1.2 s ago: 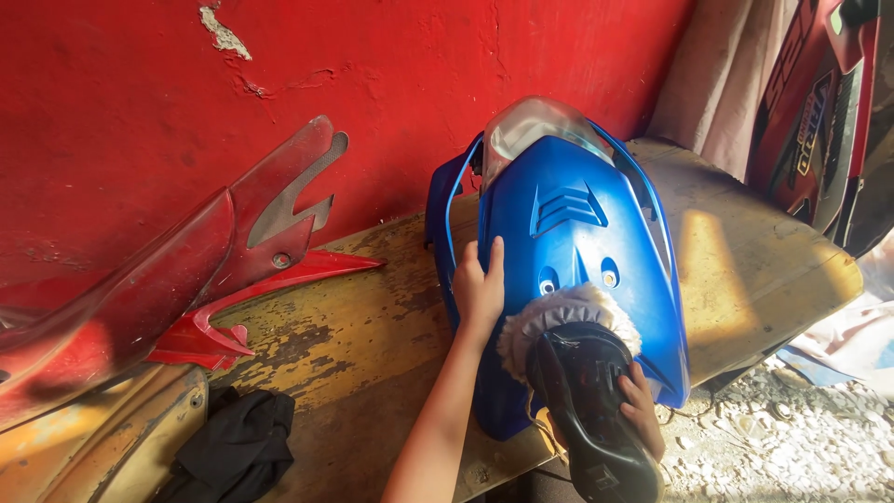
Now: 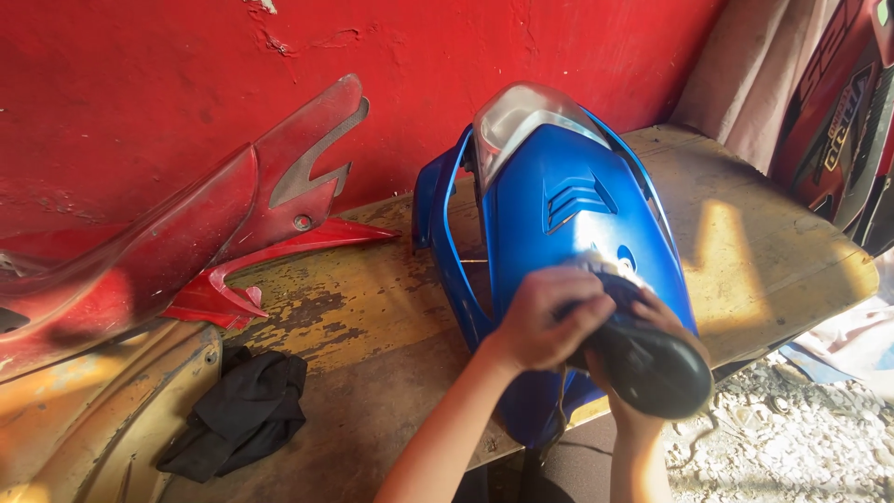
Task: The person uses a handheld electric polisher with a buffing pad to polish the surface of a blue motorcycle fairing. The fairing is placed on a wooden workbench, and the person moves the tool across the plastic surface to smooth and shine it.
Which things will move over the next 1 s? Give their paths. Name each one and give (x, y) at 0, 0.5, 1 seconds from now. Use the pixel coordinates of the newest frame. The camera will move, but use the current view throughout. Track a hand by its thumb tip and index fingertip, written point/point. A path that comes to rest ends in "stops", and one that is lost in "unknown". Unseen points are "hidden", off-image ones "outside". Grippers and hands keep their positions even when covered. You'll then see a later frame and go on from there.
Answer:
black electric polisher with buffing pad: (629, 349) (613, 337) (528, 338)
left hand: (607, 306)/(591, 312) (576, 292)/(567, 301) (468, 305)/(465, 327)
right hand: (585, 347)/(659, 319) (567, 334)/(617, 308) (527, 337)/(543, 310)

